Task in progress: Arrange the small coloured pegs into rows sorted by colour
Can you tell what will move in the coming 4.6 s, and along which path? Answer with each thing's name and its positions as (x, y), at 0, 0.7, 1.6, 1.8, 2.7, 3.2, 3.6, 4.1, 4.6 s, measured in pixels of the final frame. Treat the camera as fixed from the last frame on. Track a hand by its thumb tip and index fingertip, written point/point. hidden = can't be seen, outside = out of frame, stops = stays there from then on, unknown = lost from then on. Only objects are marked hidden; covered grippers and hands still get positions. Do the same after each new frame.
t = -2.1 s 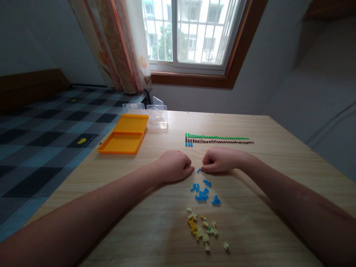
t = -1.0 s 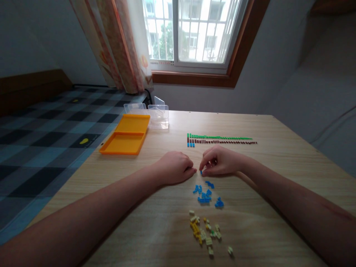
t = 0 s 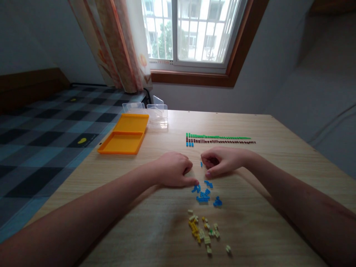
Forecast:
small blue peg: (210, 185) (210, 185) (210, 185) (211, 186) (210, 167) (204, 157) stops
small blue peg: hidden hidden hidden hidden (211, 164) (207, 155) stops
small blue peg: hidden hidden hidden hidden hidden hidden hidden (206, 199) (210, 181)
left hand: (198, 184)/(182, 178) (201, 190)/(187, 177) (199, 207)/(190, 179) (192, 205)/(188, 179) (192, 166)/(184, 166) (189, 158)/(189, 159) (191, 158)/(191, 160) stops
right hand: (207, 179)/(213, 169) (212, 194)/(213, 176) (214, 181)/(219, 172) (215, 186)/(217, 172) (211, 169)/(214, 163) (211, 154)/(210, 155) (212, 172)/(215, 170) (214, 203)/(210, 203) (215, 183)/(214, 185)

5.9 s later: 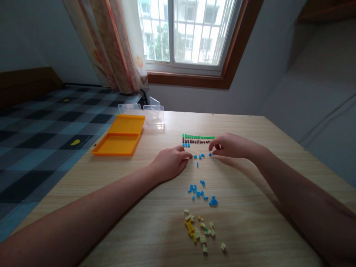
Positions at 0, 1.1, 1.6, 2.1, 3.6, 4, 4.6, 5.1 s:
small blue peg: (210, 155) (199, 150) (193, 147) stops
right hand: (215, 154)/(211, 154) (202, 150)/(199, 152) (197, 148)/(193, 149) (194, 149)/(189, 147) (197, 149)/(192, 149) (197, 149)/(192, 149) (198, 157)/(191, 159) (199, 158)/(192, 160)

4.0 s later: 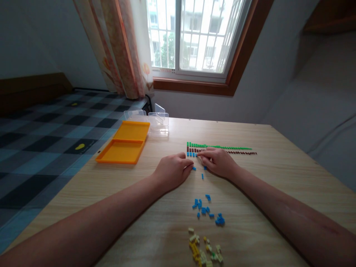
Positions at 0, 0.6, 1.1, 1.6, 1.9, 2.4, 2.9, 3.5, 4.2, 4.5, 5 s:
small blue peg: (194, 169) (195, 169) (195, 167) (199, 156) stops
small blue peg: (205, 168) (205, 168) (205, 168) (205, 168) (205, 168) (205, 168) (205, 168) (205, 168) (205, 168) (205, 166) (202, 157)
left hand: (193, 166)/(191, 168) (190, 172)/(192, 172) (189, 172)/(195, 172) (190, 169)/(193, 168) (193, 168)/(194, 162) (193, 168)/(194, 161) (193, 168)/(194, 162) (192, 168)/(192, 160) (190, 168)/(190, 166) (190, 168)/(190, 167) (190, 166)/(191, 162)
right hand: (203, 158)/(197, 158) (204, 168)/(196, 169) (204, 169)/(197, 170) (205, 158)/(200, 158) (205, 157)/(200, 157) (204, 156)/(200, 157) (205, 158)/(199, 158) (205, 157)/(199, 157) (210, 162)/(205, 167) (209, 163)/(204, 167) (204, 157)/(202, 159)

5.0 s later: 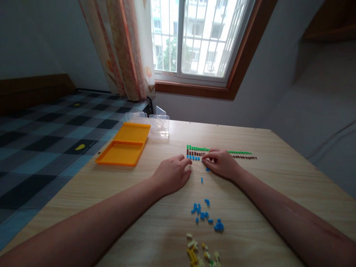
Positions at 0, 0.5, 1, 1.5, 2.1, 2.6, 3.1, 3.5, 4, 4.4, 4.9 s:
small blue peg: (207, 170) (207, 170) (207, 170) (207, 170) (207, 170) (207, 170) (205, 161) stops
left hand: (189, 170)/(191, 165) (189, 170)/(191, 166) (189, 170)/(191, 166) (189, 170)/(191, 166) (190, 170)/(191, 166) (189, 171)/(190, 167) (189, 171)/(190, 167) (189, 171)/(190, 167) (189, 171)/(190, 167) (190, 171)/(191, 168) (196, 183)/(205, 181)
right hand: (204, 161)/(202, 162) (204, 159)/(202, 162) (204, 159)/(202, 162) (204, 159)/(201, 161) (205, 158)/(202, 160) (210, 170)/(207, 170) (207, 161)/(205, 162) (207, 160)/(204, 162) stops

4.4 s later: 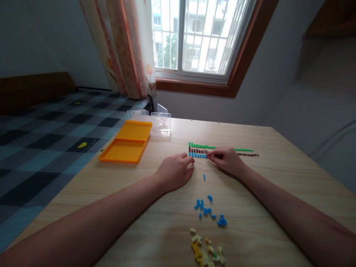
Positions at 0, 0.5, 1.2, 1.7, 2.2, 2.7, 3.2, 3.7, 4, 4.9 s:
thin blue peg: (204, 177) (205, 178) hidden hidden hidden (198, 174) stops
left hand: (192, 168)/(193, 165) (199, 179)/(207, 178) (199, 175)/(201, 176) (198, 173)/(198, 175) (197, 173)/(199, 175) (191, 172)/(196, 174) (190, 169)/(194, 170) (190, 169)/(194, 170) (190, 169)/(195, 170) (192, 172)/(197, 174)
right hand: (209, 157)/(207, 158) (209, 158)/(207, 157) (214, 177)/(212, 176) (216, 181)/(211, 182) (221, 193)/(209, 197) (220, 193)/(209, 196) (214, 201)/(211, 200) (213, 199)/(210, 198) (214, 198)/(212, 198) (216, 201)/(214, 202)

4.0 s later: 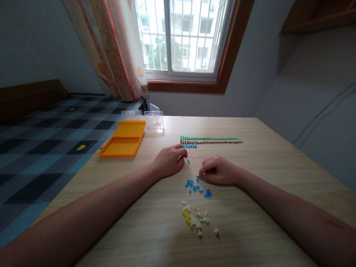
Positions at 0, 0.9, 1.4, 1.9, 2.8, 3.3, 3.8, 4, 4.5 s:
thin blue peg: (189, 162) (189, 161) (192, 162) (194, 161) (200, 148) stops
left hand: (182, 159)/(186, 159) (183, 160)/(188, 162) (184, 161)/(192, 162) stops
right hand: (202, 179)/(201, 180) (203, 181)/(202, 182) (203, 180)/(198, 180) (200, 162)/(197, 165) (203, 150)/(201, 149) stops

